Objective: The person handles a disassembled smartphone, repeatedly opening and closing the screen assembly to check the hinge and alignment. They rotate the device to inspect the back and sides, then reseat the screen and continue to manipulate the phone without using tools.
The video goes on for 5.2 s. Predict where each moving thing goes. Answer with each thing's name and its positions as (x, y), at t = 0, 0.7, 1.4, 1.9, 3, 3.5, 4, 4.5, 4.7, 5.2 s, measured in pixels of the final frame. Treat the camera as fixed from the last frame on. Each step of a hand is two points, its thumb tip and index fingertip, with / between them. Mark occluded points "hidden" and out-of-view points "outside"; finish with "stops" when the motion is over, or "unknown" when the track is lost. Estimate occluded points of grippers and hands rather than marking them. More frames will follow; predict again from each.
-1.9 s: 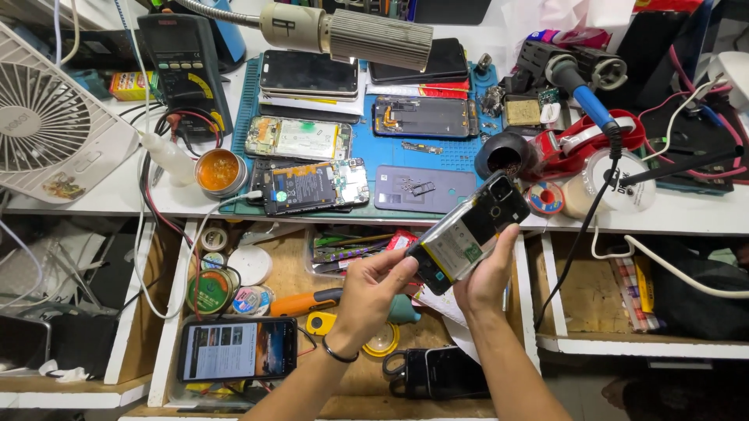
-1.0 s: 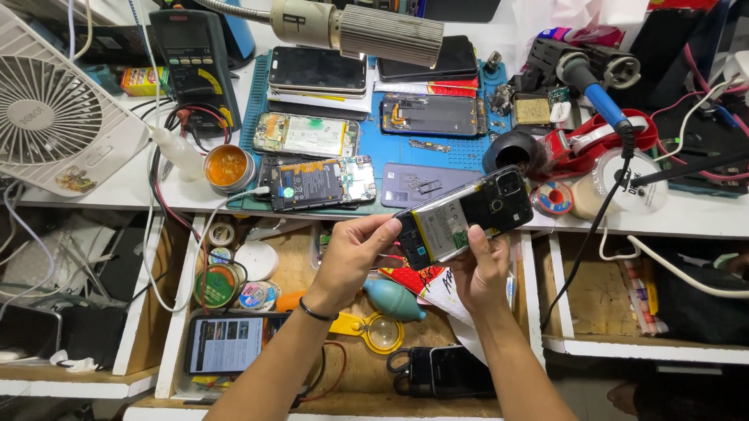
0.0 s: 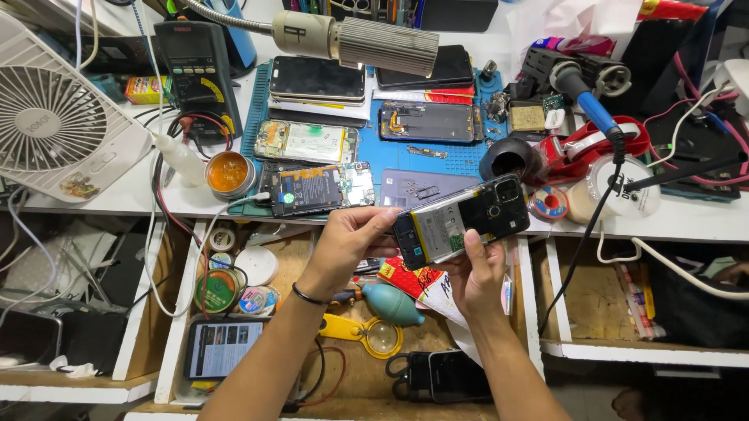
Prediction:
disassembled black smartphone with loose screen: (461, 221) (459, 225) (445, 215) (448, 242) (454, 246) (438, 254) (442, 245) (432, 239) (426, 245) (421, 243)
left hand: (394, 215)/(403, 213) (409, 262)/(443, 223) (408, 268)/(430, 217) (424, 291)/(456, 258) (416, 226)/(422, 206) (435, 191)/(439, 184) (438, 272)/(426, 220) (439, 287)/(431, 225) (429, 278)/(424, 222) (419, 282)/(417, 217)
right hand: (473, 232)/(467, 219) (456, 236)/(446, 249) (469, 245)/(451, 209) (496, 250)/(437, 224) (505, 236)/(419, 222) (479, 236)/(399, 234) (469, 239)/(409, 239) (440, 255)/(411, 226) (421, 268)/(413, 226) (416, 269)/(411, 225)

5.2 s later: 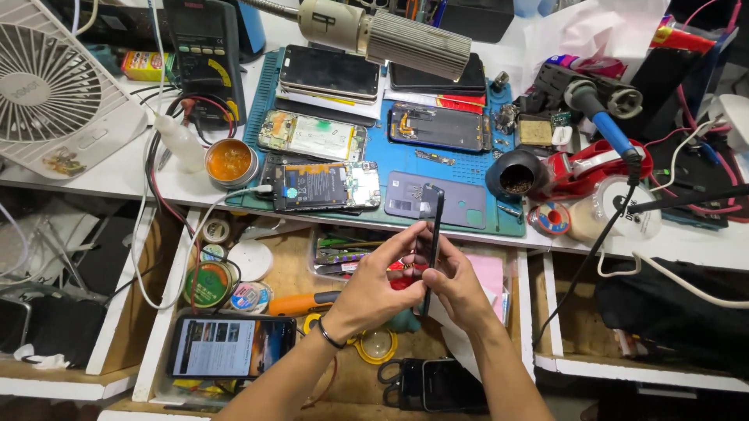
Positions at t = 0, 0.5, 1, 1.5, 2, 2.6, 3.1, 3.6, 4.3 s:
disassembled black smartphone with loose screen: (428, 249) (427, 249) (429, 250) (409, 267) (408, 269) (404, 272) (416, 259) (417, 259) (434, 262)
left hand: (426, 289)/(427, 222) (420, 291)/(422, 215) (423, 289)/(423, 216) (406, 267)/(386, 189) (409, 279)/(397, 216) (411, 287)/(391, 214) (427, 284)/(378, 187) (429, 274)/(384, 194) (404, 241)/(406, 217)
right hand: (423, 275)/(416, 229) (415, 270)/(414, 227) (419, 271)/(412, 228) (395, 307)/(392, 257) (393, 314)/(387, 254) (393, 315)/(383, 254) (407, 292)/(402, 235) (414, 289)/(400, 239) (445, 293)/(413, 244)

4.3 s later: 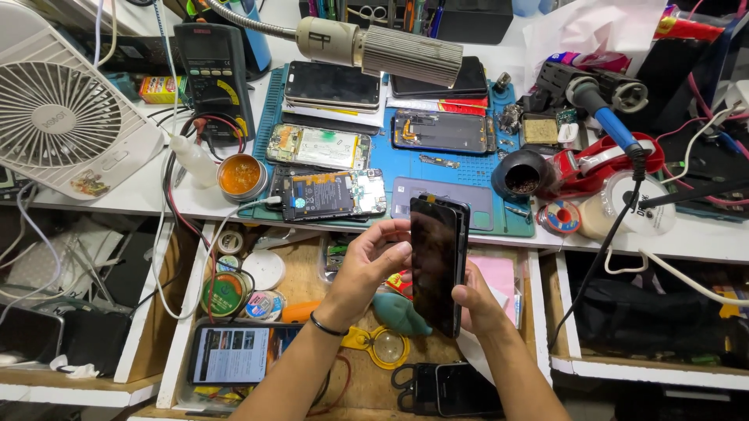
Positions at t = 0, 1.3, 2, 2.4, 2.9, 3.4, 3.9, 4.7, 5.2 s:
disassembled black smartphone with loose screen: (438, 264) (431, 266) (425, 261) (413, 260) (418, 268) (438, 259) (474, 254) (456, 259) (456, 259)
left hand: (408, 245)/(410, 222) (432, 275)/(430, 262) (423, 254)/(423, 254) (418, 256)/(420, 250) (428, 267)/(424, 266) (443, 241)/(428, 246) (418, 245)/(405, 270) (432, 260)/(410, 284) (426, 241)/(400, 277)
right hand: (449, 295)/(417, 247) (464, 264)/(412, 266) (455, 257)/(410, 245) (468, 253)/(448, 220) (439, 268)/(425, 236) (461, 253)/(452, 225) (494, 243)/(484, 214) (479, 254)/(472, 217) (479, 251)/(470, 218)

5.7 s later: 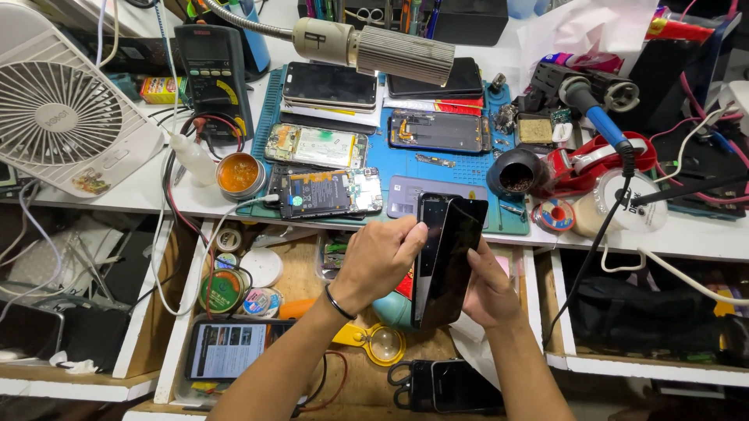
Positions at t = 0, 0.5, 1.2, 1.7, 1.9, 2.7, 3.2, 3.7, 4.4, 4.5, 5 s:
disassembled black smartphone with loose screen: (448, 260) (444, 265) (450, 256) (461, 245) (460, 245) (470, 240) (470, 239) (459, 252) (455, 255) (455, 255) (449, 262)
left hand: (428, 226)/(407, 252) (415, 192)/(390, 222) (429, 190)/(408, 210) (437, 269)/(413, 286) (436, 264)/(414, 284) (431, 286)/(409, 307) (429, 283)/(407, 302) (433, 240)/(413, 260) (430, 238)/(407, 264) (429, 226)/(404, 249) (423, 200)/(405, 217)
right hand: (470, 253)/(460, 219) (466, 255)/(456, 219) (471, 248)/(462, 214) (482, 242)/(477, 210) (482, 241)/(477, 208) (493, 235)/(482, 211) (493, 231)/(473, 210) (480, 245)/(476, 210) (477, 247)/(471, 211) (477, 248)/(470, 213) (470, 252)/(461, 217)

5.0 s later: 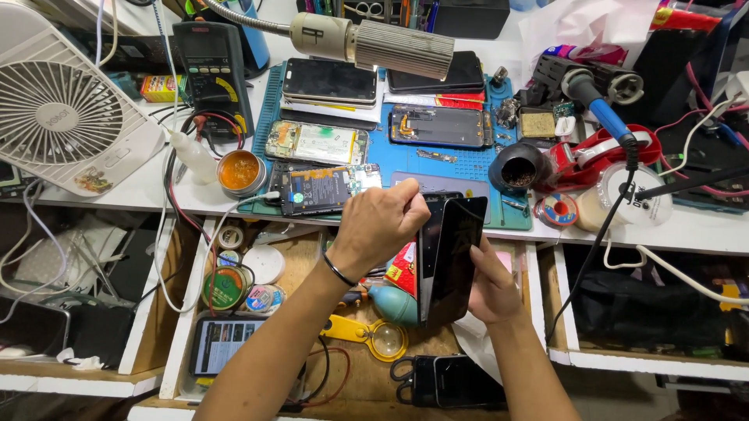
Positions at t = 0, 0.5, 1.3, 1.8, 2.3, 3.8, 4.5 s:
disassembled black smartphone with loose screen: (449, 258) (454, 245) (406, 213) (366, 209) (387, 224) (417, 254) (424, 268)
left hand: (422, 197)/(405, 215) (434, 229)/(434, 235) (395, 204)/(411, 193) (353, 201)/(376, 189) (378, 221)/(393, 208) (415, 243)/(424, 250) (427, 258)/(433, 266)
right hand: (471, 249)/(462, 213) (474, 242)/(467, 208) (516, 257)/(521, 200) (433, 269)/(408, 266) (423, 268)/(435, 288) (449, 248)/(456, 275) (461, 241)/(465, 270)

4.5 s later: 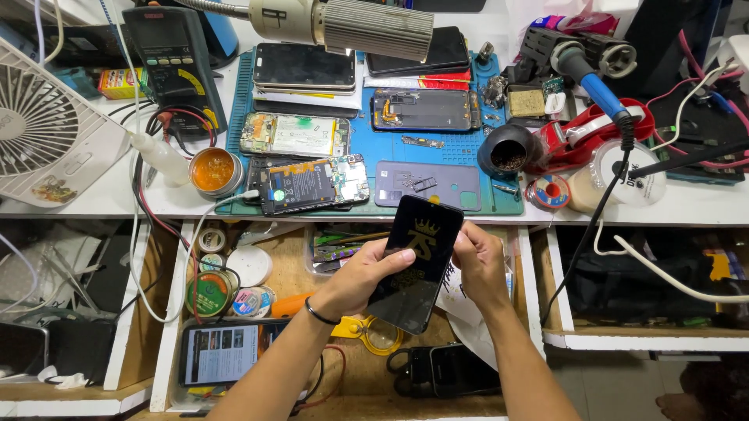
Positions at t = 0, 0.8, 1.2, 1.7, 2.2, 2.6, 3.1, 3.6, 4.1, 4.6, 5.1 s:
disassembled black smartphone with loose screen: (414, 263) (417, 274) (393, 246) (330, 209) (328, 219) (350, 225) (393, 243) (405, 247) (408, 248) (411, 250) (415, 252)
left hand: (416, 253)/(423, 261) (418, 266)/(432, 268) (384, 229)/(403, 227) (310, 201)/(348, 184) (304, 208)/(337, 201) (338, 216)/(367, 198) (385, 233)/(399, 236) (403, 244)/(415, 245) (405, 247)/(418, 247) (407, 249)/(422, 243) (412, 255)/(425, 230)
right hand: (451, 232)/(457, 262) (473, 231)/(465, 259) (477, 230)/(457, 242) (454, 238)/(438, 247) (447, 241)/(434, 244) (444, 242)/(432, 246) (443, 235)/(391, 249) (455, 241)/(397, 231) (453, 243)/(392, 233) (457, 254)/(396, 233) (454, 251)/(415, 226)

